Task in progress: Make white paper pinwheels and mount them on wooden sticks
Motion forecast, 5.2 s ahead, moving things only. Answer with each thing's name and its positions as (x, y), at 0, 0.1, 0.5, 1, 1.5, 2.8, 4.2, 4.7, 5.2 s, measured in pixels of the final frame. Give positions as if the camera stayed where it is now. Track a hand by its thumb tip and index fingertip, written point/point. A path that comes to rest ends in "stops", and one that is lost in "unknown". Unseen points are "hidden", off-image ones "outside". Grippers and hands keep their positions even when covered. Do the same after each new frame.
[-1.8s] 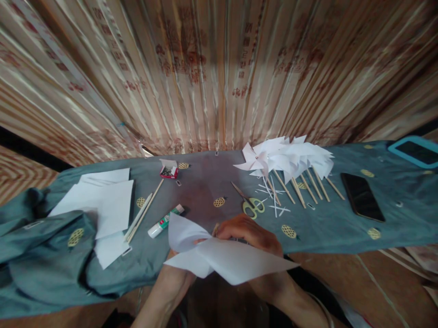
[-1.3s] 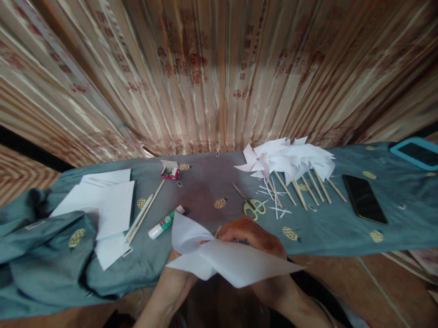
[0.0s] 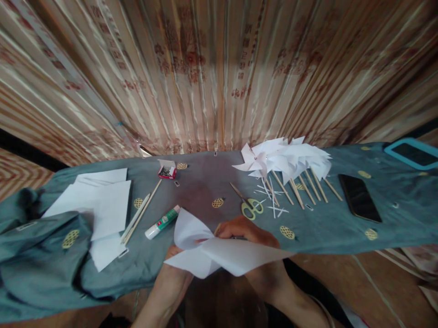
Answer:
white paper pinwheel on a wooden stick: (208, 249) (209, 248) (207, 248) (209, 253) (210, 243) (203, 258) (204, 254) (203, 250) (204, 249)
left hand: (207, 253)/(204, 248) (208, 253)/(206, 248) (210, 253)/(207, 241) (205, 250)/(201, 248) (208, 252)/(204, 255) (207, 290)/(199, 282) (210, 280)/(205, 276) stops
right hand: (218, 243)/(218, 241) (219, 243)/(219, 240) (215, 247)/(219, 242) (216, 251)/(219, 246) (222, 242)/(221, 238) (201, 261)/(201, 252) (206, 254)/(202, 240) unknown

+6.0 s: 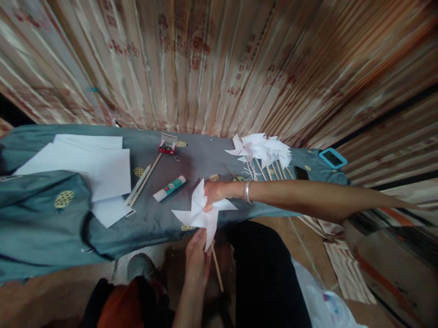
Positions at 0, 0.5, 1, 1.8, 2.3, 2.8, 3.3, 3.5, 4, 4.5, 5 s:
white paper pinwheel on a wooden stick: (204, 210) (205, 211) (205, 210) (204, 211) (204, 212) (207, 207) (207, 192) (201, 174) (201, 159) (210, 152) (207, 150)
left hand: (209, 230)/(207, 227) (215, 239)/(211, 233) (210, 235)/(208, 231) (215, 237)/(215, 232) (221, 235)/(219, 233) (219, 234)/(215, 228) (216, 220)/(212, 217) (213, 201)/(209, 200) (213, 184)/(207, 186) (216, 182)/(212, 182) (217, 188)/(213, 186)

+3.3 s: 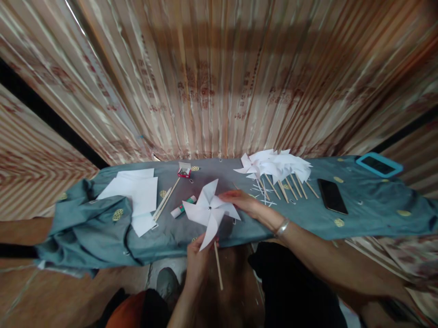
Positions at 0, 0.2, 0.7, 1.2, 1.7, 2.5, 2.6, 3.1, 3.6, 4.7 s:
white paper pinwheel on a wooden stick: (210, 210) (204, 195) (205, 182) (213, 175) (210, 174) (219, 175) (219, 175) (221, 177) stops
left hand: (217, 235)/(216, 233) (212, 218)/(211, 217) (213, 203)/(210, 204) (216, 201)/(216, 201) (219, 206)/(217, 204) (223, 208)/(219, 205) (223, 208)/(219, 205) (224, 209)/(219, 206) (222, 207)/(220, 206) (224, 209)/(223, 208)
right hand: (218, 197)/(219, 203) (233, 187)/(231, 188) (210, 229)/(210, 232) (215, 220)/(215, 225) (219, 212)/(219, 217) (243, 185)/(245, 184) (243, 185)/(244, 184) (242, 186)/(243, 180) (240, 191)/(240, 191) (226, 200)/(225, 203)

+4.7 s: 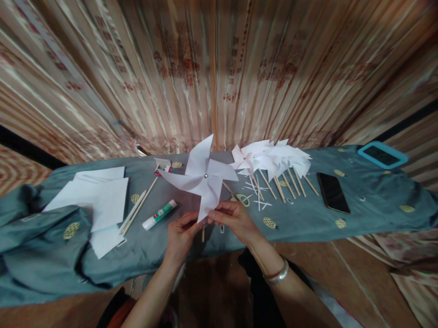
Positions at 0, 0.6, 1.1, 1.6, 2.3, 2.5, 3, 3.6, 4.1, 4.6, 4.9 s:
left hand: (207, 220)/(207, 218) (207, 221)/(206, 219) (205, 221)/(204, 218) (204, 222)/(203, 220) (202, 220)/(200, 216) (201, 220)/(200, 216) (203, 220)/(202, 217) (202, 222)/(199, 216) (206, 229)/(204, 224) (202, 226)/(201, 222) (202, 224)/(200, 220)
right hand: (207, 213)/(207, 215) (246, 183)/(246, 178) (235, 189)/(236, 189) (239, 187)/(238, 187) (227, 197)/(229, 202) (220, 204)/(223, 207) (204, 217)/(204, 221) (239, 188)/(237, 194) (236, 182)/(235, 177) (229, 187)/(230, 189) (225, 191)/(228, 195)

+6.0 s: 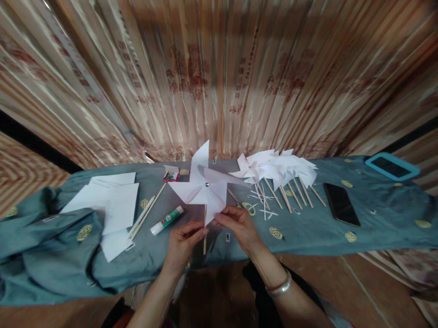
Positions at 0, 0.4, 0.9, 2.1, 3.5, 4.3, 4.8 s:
right hand: (215, 215)/(216, 219) (220, 212)/(220, 215) (232, 200)/(229, 205) (214, 212)/(211, 219) (252, 187)/(230, 195) (255, 185)/(246, 190) (246, 185)/(245, 183)

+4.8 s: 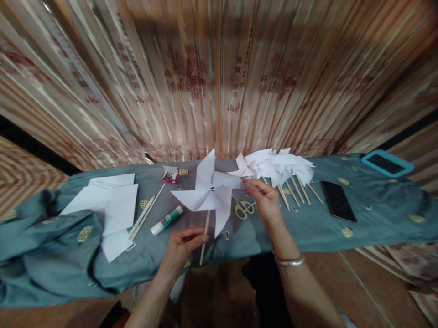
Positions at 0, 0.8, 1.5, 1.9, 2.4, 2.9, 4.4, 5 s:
white paper pinwheel on a wooden stick: (212, 190) (203, 186) (199, 183) (200, 183) stops
left hand: (209, 236)/(208, 232) (205, 230)/(202, 225) (204, 227)/(199, 223) (204, 227)/(201, 223) (206, 228)/(204, 225) (208, 228)/(208, 224) (207, 230)/(204, 226) (206, 228)/(203, 225)
right hand: (245, 184)/(244, 182) (230, 196)/(232, 194) (216, 208)/(219, 212) (211, 213)/(214, 216) (208, 216)/(209, 219) (203, 220)/(205, 225) (230, 201)/(232, 201) (216, 213)/(218, 215)

